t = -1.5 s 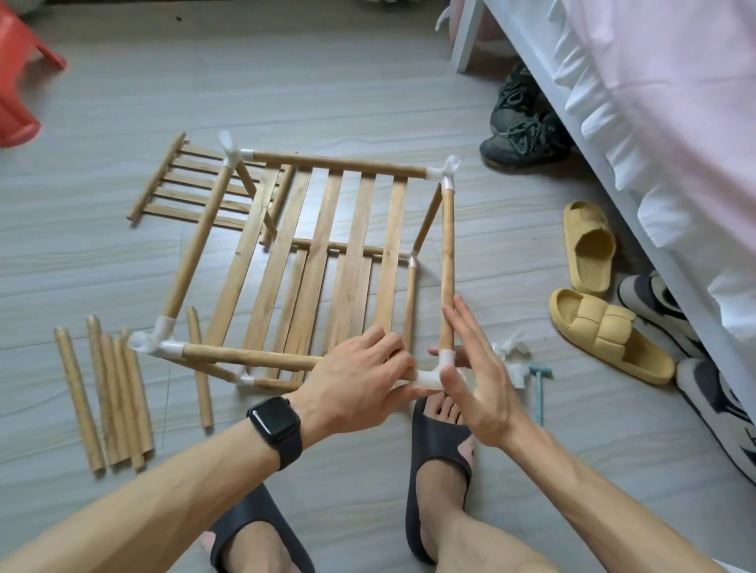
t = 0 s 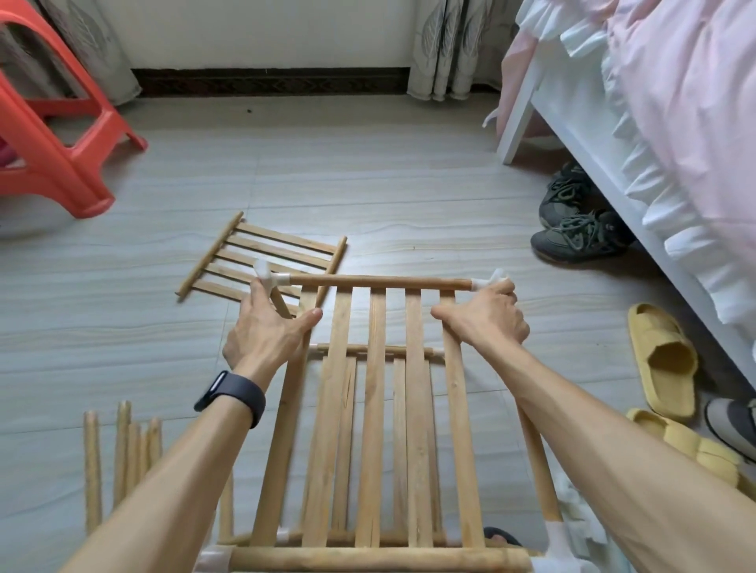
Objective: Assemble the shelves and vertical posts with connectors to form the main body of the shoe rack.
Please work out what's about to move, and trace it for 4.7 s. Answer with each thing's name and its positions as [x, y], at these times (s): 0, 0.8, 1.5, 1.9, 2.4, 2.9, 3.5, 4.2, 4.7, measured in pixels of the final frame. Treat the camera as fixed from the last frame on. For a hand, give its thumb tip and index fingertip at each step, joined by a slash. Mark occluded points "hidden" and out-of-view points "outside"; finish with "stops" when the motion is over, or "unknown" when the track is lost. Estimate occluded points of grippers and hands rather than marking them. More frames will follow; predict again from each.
wooden slatted rack frame with white connectors: [378, 413] [370, 428] [354, 443] [359, 440] [348, 431] [344, 415] [357, 401] [361, 426] [362, 465]
left hand: [320, 307]/[263, 279] [482, 498]/[470, 432] outside/[492, 565] [353, 522]/[346, 448] [193, 478]/[233, 472] [227, 421]/[197, 404] [277, 330]/[237, 277] [276, 347]/[225, 310] [246, 421]/[176, 396]
right hand: [440, 309]/[500, 291] [528, 416]/[534, 397] [522, 489]/[501, 502] [507, 475]/[486, 487] [472, 436]/[464, 427] [433, 398]/[463, 388] [390, 313]/[427, 256] [383, 312]/[406, 251] [390, 360]/[436, 321]

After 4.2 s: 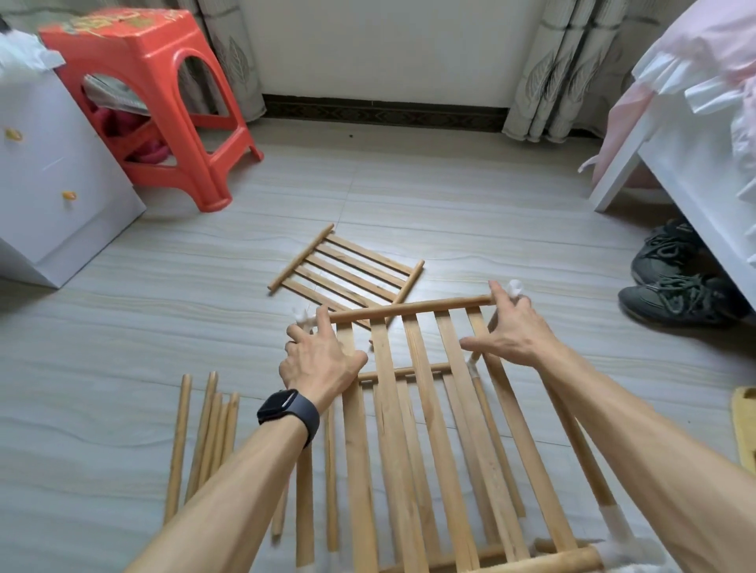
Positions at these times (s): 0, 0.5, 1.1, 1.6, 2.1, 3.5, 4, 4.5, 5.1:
wooden slatted rack frame with white connectors: [425, 443] [425, 480] [442, 446] [443, 451] [442, 448] [452, 455] [463, 423] [472, 441] [470, 433]
left hand: [360, 351]/[323, 310] [331, 410]/[275, 376] [380, 342]/[402, 292] [366, 360]/[381, 303] [366, 363]/[379, 301] [339, 366]/[333, 322] [347, 394]/[343, 358] [316, 460]/[321, 416] [324, 461]/[326, 414]
right hand: [462, 339]/[492, 284] [466, 385]/[515, 357] [421, 369]/[435, 313] [439, 374]/[435, 328] [440, 367]/[437, 325] [353, 344]/[367, 310] outside/[410, 458] [317, 553]/[345, 461] [336, 549]/[348, 469]

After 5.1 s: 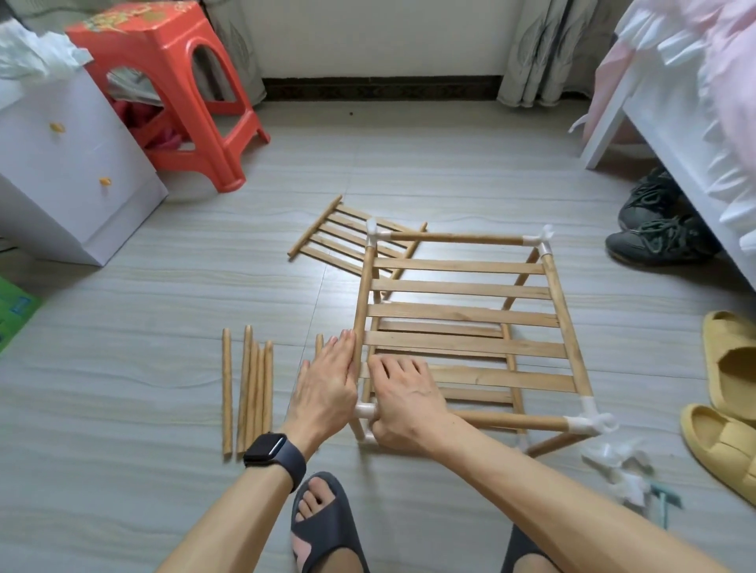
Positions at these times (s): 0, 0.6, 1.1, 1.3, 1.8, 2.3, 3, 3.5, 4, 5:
wooden slatted rack frame with white connectors: [467, 331] [464, 331] [465, 331] [462, 330] [461, 336] [461, 337] [459, 335] [462, 331] [455, 346] [459, 339]
left hand: [355, 355]/[353, 328] [392, 401]/[403, 358] [381, 402]/[395, 365] [402, 413]/[402, 369] [407, 271]/[404, 225] [379, 260]/[395, 236] [386, 273]/[398, 226] [417, 353]/[405, 306] [415, 372]/[401, 324] [415, 361]/[399, 313]
right hand: [369, 416]/[373, 367] [539, 425]/[526, 380] [541, 416]/[533, 385] [533, 424]/[524, 375] [493, 263]/[509, 225] [518, 270]/[513, 244] [508, 274]/[503, 234] [487, 358]/[500, 310] [483, 385]/[496, 333] [518, 347]/[537, 313]

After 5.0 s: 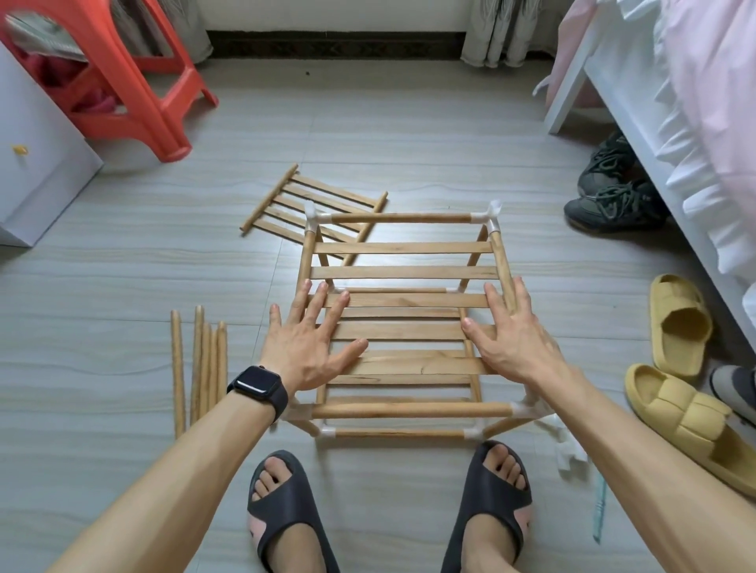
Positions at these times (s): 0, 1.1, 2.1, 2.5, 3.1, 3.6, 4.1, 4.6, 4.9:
wooden rod: [269, 358] [269, 358] [222, 314] [309, 240] [732, 401] [633, 372] [647, 386] [615, 400] hidden
left hand: [361, 337]/[346, 288] [209, 434]/[191, 421] [232, 369]/[232, 364] [267, 318]/[276, 306] [497, 382]/[478, 329] [479, 378]/[464, 328] [475, 376]/[454, 338] [182, 348]/[177, 330] [213, 414]/[208, 412]
right hand: [466, 319]/[487, 283] [254, 345]/[256, 301] [272, 342]/[275, 322] [281, 232]/[298, 261] [698, 384]/[675, 414] [592, 375]/[605, 388] [573, 409]/[603, 458] [300, 379]/[309, 327] [266, 327]/[277, 284]

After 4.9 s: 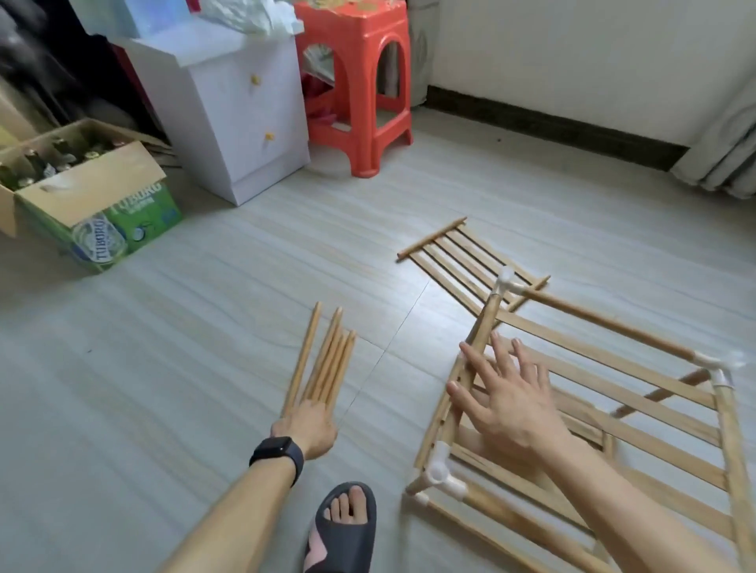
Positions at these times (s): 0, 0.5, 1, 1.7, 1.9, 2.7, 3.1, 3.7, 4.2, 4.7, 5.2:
wooden rod: [341, 372] [353, 373] [466, 273] [577, 237] [557, 232] [509, 223] stops
wooden rod: [332, 369] [332, 369] [332, 369] [332, 369] [332, 369] [332, 369] [332, 369] [350, 374] [427, 330] outside outside
left hand: [333, 421]/[324, 415] [346, 418]/[340, 423] [430, 328]/[431, 317] [498, 356]/[481, 312] [499, 357]/[482, 314] [493, 350]/[473, 301] [350, 399]/[330, 380] [331, 445]/[331, 452] [383, 371]/[389, 359] [599, 390]/[584, 334] [621, 440]/[609, 383]
right hand: [450, 378]/[461, 335] [456, 393]/[462, 351] [468, 357]/[487, 323] [563, 210]/[563, 230] [538, 211]/[539, 231] [495, 205]/[501, 221] [438, 387]/[476, 330] [449, 375]/[477, 329] [463, 315]/[469, 329] outside outside

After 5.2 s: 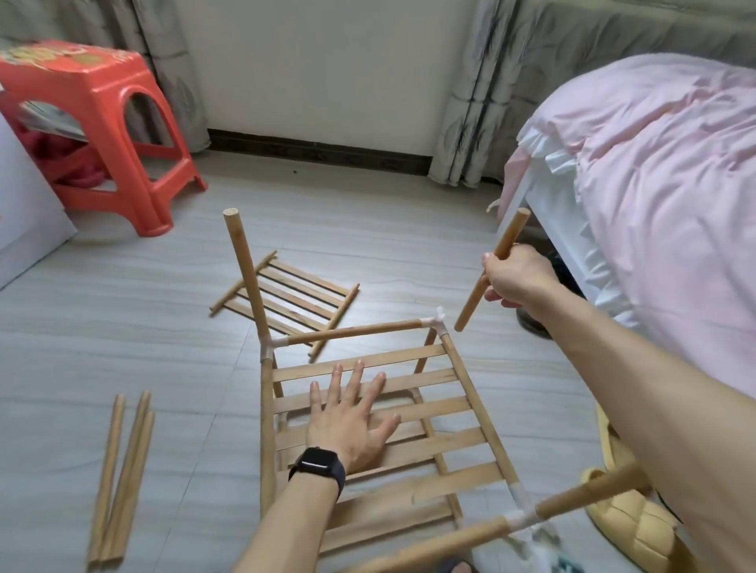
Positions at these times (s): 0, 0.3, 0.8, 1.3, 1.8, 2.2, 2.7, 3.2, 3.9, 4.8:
wooden rod: [491, 271] [492, 254] [490, 270] [478, 271] [466, 264] stops
wooden rod: [134, 486] [134, 486] [134, 486] [134, 486] [134, 486] [134, 486] [134, 486] [133, 465] [189, 412] [252, 519]
left hand: [395, 411]/[382, 368] [393, 412]/[381, 369] [387, 407]/[378, 364] [386, 406]/[379, 364] [384, 406]/[377, 363] [386, 412]/[376, 367] [139, 483]/[137, 462] [131, 534]/[123, 529] [158, 497]/[156, 491] [238, 561]/[231, 508]
right hand: [487, 250]/[485, 270] [484, 236]/[486, 251] [484, 260]/[480, 265] [471, 258]/[472, 267] [455, 251]/[461, 261] [449, 310]/[464, 313] [224, 462]/[248, 399] [232, 447]/[245, 393] [212, 445]/[249, 390] [190, 557]/outside

